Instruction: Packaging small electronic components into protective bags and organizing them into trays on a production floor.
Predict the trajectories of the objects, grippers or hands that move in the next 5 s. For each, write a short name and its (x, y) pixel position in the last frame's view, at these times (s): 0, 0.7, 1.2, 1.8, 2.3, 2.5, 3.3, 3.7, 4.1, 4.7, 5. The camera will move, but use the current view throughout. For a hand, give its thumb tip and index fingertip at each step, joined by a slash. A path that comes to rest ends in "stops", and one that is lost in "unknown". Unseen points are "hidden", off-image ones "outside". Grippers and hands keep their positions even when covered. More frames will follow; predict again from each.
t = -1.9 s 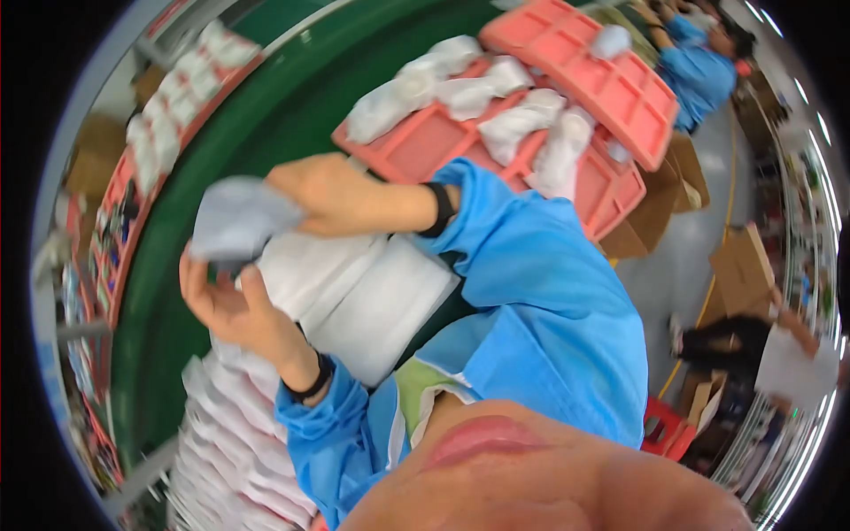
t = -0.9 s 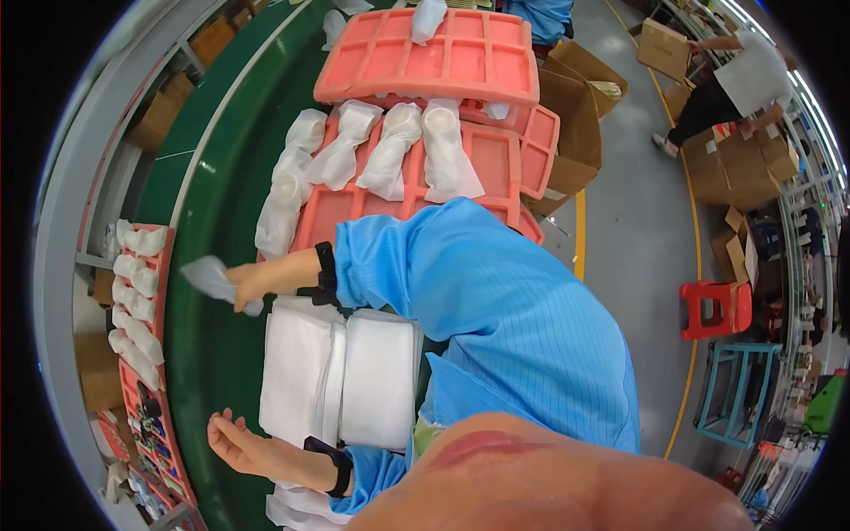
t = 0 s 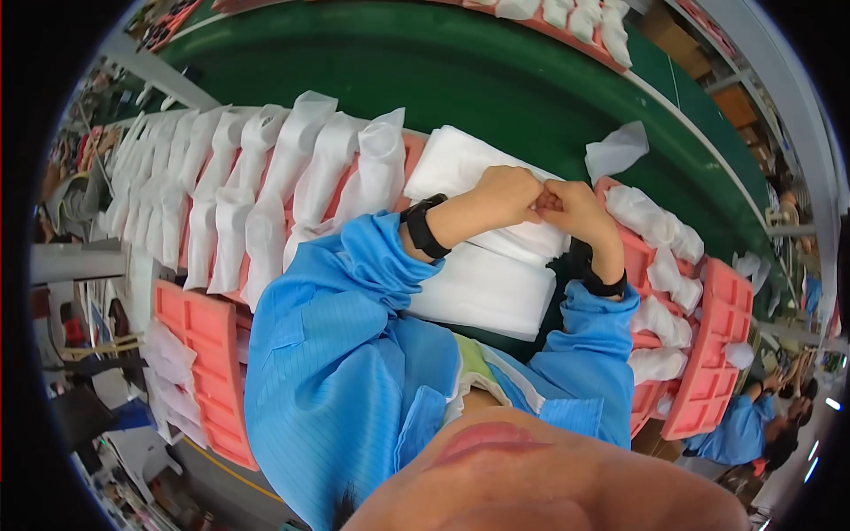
pink tray filled with bagged fans: (295, 199) (295, 199) (295, 199) (295, 199) (295, 199) (295, 199) (295, 199) (289, 218) (281, 221) (253, 239) (220, 250)
right hand: (541, 213)/(541, 203) (547, 208)/(545, 199) (542, 211)/(541, 202) (523, 202)/(522, 191) (524, 197)/(525, 188) (546, 181)/(541, 165) (415, 228)/(415, 217) (413, 206)/(409, 206) (391, 203)/(390, 189) (405, 208)/(401, 178) (378, 197)/(374, 159)

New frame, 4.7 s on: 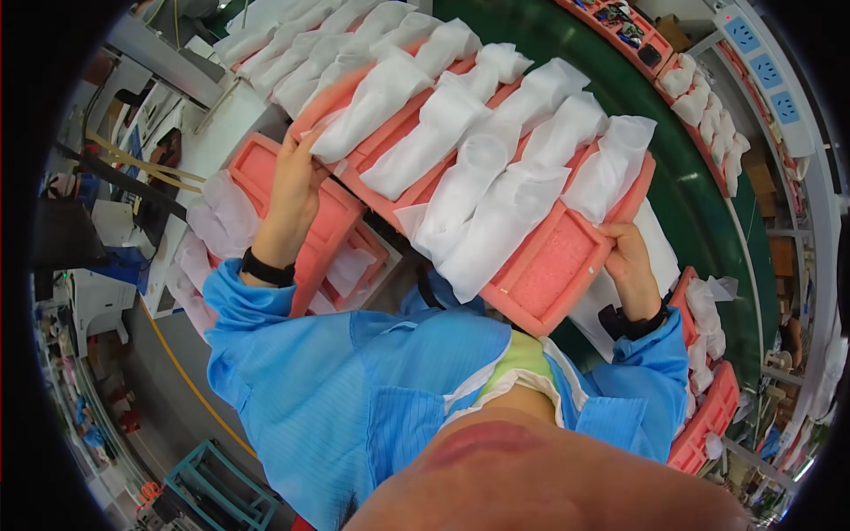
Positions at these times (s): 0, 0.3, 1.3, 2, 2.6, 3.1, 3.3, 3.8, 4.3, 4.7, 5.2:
pink tray filled with bagged fans: (471, 166) (461, 152) (383, 78) (343, 89) (314, 21) stops
empty pink foam tray: hidden hidden hidden hidden hidden (557, 419) (557, 419) (557, 419) (557, 419) (543, 428) (519, 493)
left hand: (316, 126)/(317, 115) (269, 126)/(271, 114) (216, 71)/(248, 51) (225, 51)/(225, 53) (649, 326)/(669, 317) (643, 360)/(650, 361) (629, 376)/(634, 377) (623, 375)/(626, 372) (614, 355)/(613, 353) (633, 356)/(631, 352) (638, 361)/(639, 358)
right hand: (597, 226)/(592, 199) (603, 211)/(599, 176) (528, 170)/(527, 128) (507, 177)/(487, 148) (698, 278)/(690, 263) (614, 505)/(615, 504) (564, 467)/(560, 464) (562, 430)/(557, 428) (566, 394)/(561, 394) (544, 395)/(540, 398) (518, 482)/(519, 481)

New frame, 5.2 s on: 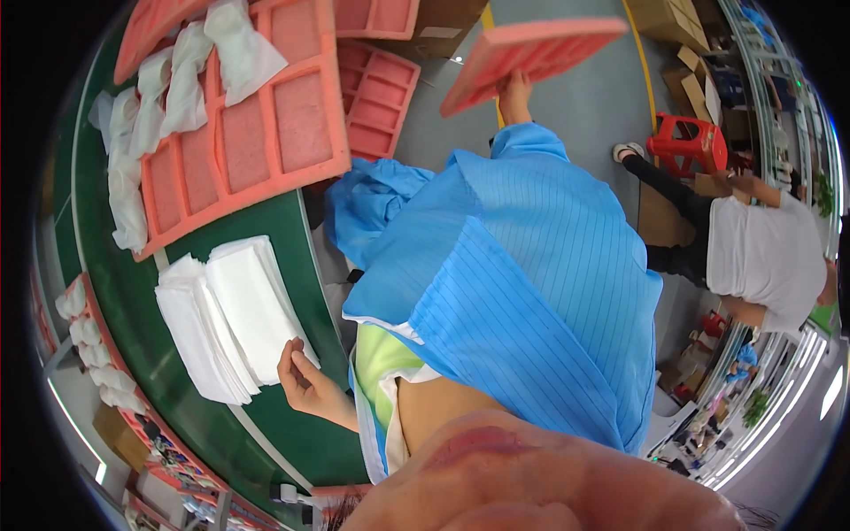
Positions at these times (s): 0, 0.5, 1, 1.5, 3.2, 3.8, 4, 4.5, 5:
empty pink foam tray: (529, 56) (143, 104) (324, 507) (392, 491) (364, 475) (364, 483) (321, 511) stops
left hand: (294, 349)/(287, 337) (305, 334)/(251, 337) (376, 481)/(364, 478) (458, 480)/(456, 479) (432, 478)/(431, 478) (434, 476)/(427, 484) (414, 497)/(399, 504) (250, 412)/(247, 407) (268, 424)/(264, 424)
right hand: (517, 69)/(514, 68) (195, 51)/(225, 18) (333, 489)/(326, 504) (316, 463)/(314, 470) (374, 427)/(341, 431) (377, 427)/(351, 439) (349, 440)/(327, 453) (224, 374)/(210, 372) (246, 383)/(230, 392)

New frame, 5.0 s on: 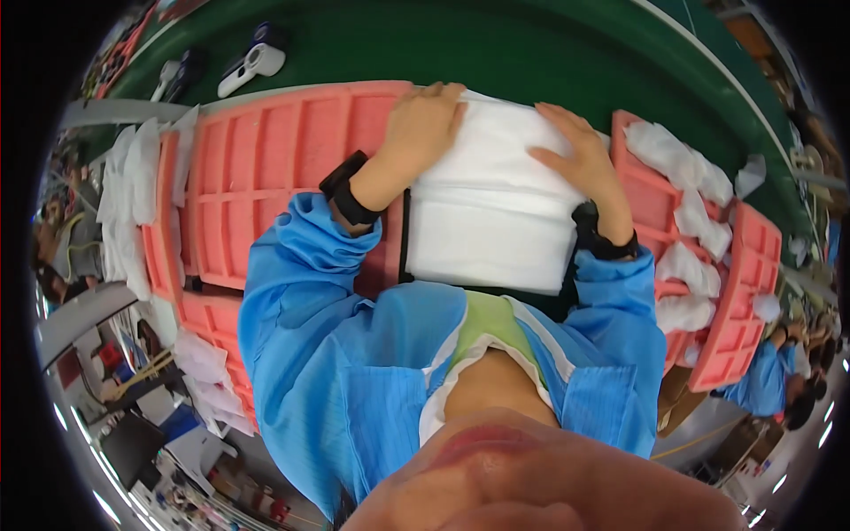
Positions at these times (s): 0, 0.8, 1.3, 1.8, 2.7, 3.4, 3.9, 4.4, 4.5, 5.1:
white handheld fan: (254, 66) (339, 34) (619, 109) (633, 105) (609, 140) (602, 114) (590, 113) (586, 114) (571, 120) (179, 157)
white protective bag: hidden hidden (561, 161) (562, 156) (607, 106) (603, 109) (591, 116) (587, 115) (573, 121) (183, 164)
left hand: (454, 101)/(451, 90) (344, 35)/(332, 22) (586, 121)/(582, 66) (558, 154)/(551, 144) (567, 93)/(576, 88) (575, 142)/(617, 115) (580, 152)/(572, 97) (549, 100)/(534, 75) (502, 37)/(505, 26) (283, 115)/(279, 83)
right hand: (539, 142)/(541, 106) (586, 121)/(590, 101) (592, 128)/(626, 99) (623, 113)/(632, 101) (584, 164)/(616, 113) (580, 165)/(613, 109) (579, 151)/(608, 117) (549, 180)/(555, 139) (560, 191)/(553, 148) (587, 187)/(580, 142)

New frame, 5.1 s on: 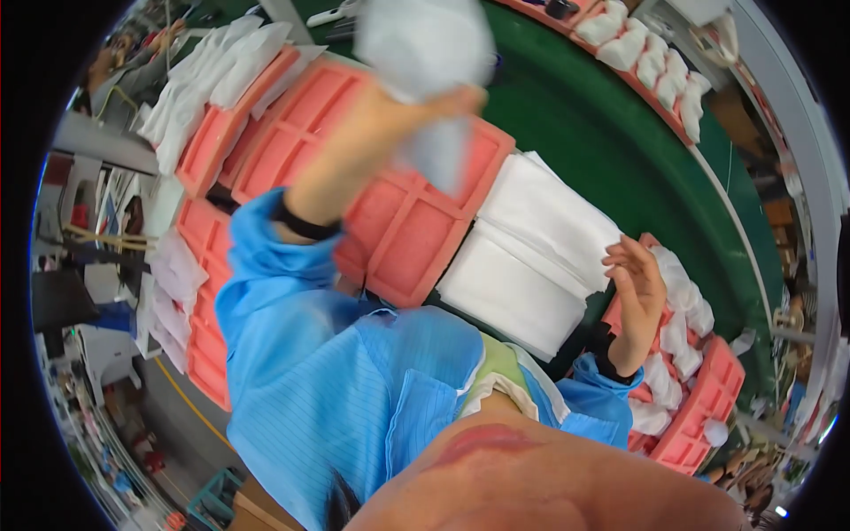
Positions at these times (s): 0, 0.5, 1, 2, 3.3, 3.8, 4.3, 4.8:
white handheld fan: (425, 60) (196, 131) stops
white protective bag: (425, 66) (192, 134) stops
dark gray and purple handheld fan: (481, 64) (481, 64) (481, 64) (665, 246) (638, 235) (622, 205) (630, 212) (663, 203)
white protective bag: hidden hidden (559, 210) (570, 220) (661, 242) (642, 211) (636, 209) (663, 203)
dark gray and purple handheld fan: (381, 27) (381, 27) (381, 27) (381, 27) (381, 27) (381, 27) (381, 27) (416, 46)
left hand: (471, 101)/(467, 78) (196, 142)/(184, 125) (450, 80)/(461, 46) (595, 257)/(601, 234) (607, 254)/(645, 227) (620, 215)/(622, 156) (618, 187)/(615, 172) (390, 59)/(389, 39)
right hand: (617, 270)/(623, 237) (605, 259)/(603, 240) (604, 258)/(604, 240) (667, 255)/(702, 249) (618, 242)/(673, 227) (604, 245)/(634, 225) (604, 252)/(622, 233) (658, 220)/(654, 207)

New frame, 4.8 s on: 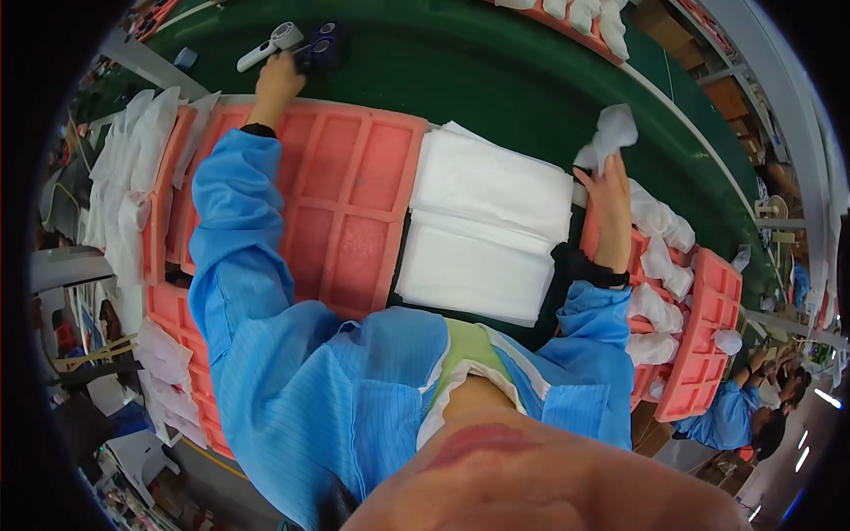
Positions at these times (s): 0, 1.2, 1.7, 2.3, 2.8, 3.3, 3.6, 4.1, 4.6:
dark gray and purple handheld fan: (608, 138) (668, 183) stops
white protective bag: (608, 138) (668, 183) stops
dark gray and purple handheld fan: (315, 53) (638, 171) (658, 200) (644, 211) (656, 216) (663, 228) (652, 223) (572, 195) (591, 197)
white protective bag: (494, 179) (494, 179) (500, 179) (536, 184) (515, 189) (530, 193) (556, 188) (558, 148) (569, 168)
left hand: (295, 74)/(289, 55) (542, 209)/(543, 193) (541, 202)/(535, 192) (545, 157)/(537, 157) (546, 211)/(546, 196) (541, 192)/(538, 185) (553, 169)/(547, 168) (539, 136)/(548, 137) (564, 217)/(585, 217)
right hand: (609, 157)/(602, 143) (618, 175)/(643, 164) (646, 205)/(665, 189) (625, 226)/(663, 193) (636, 226)/(671, 195) (644, 240)/(671, 204) (632, 239)/(662, 199) (545, 202)/(577, 156) (563, 196)/(605, 155)

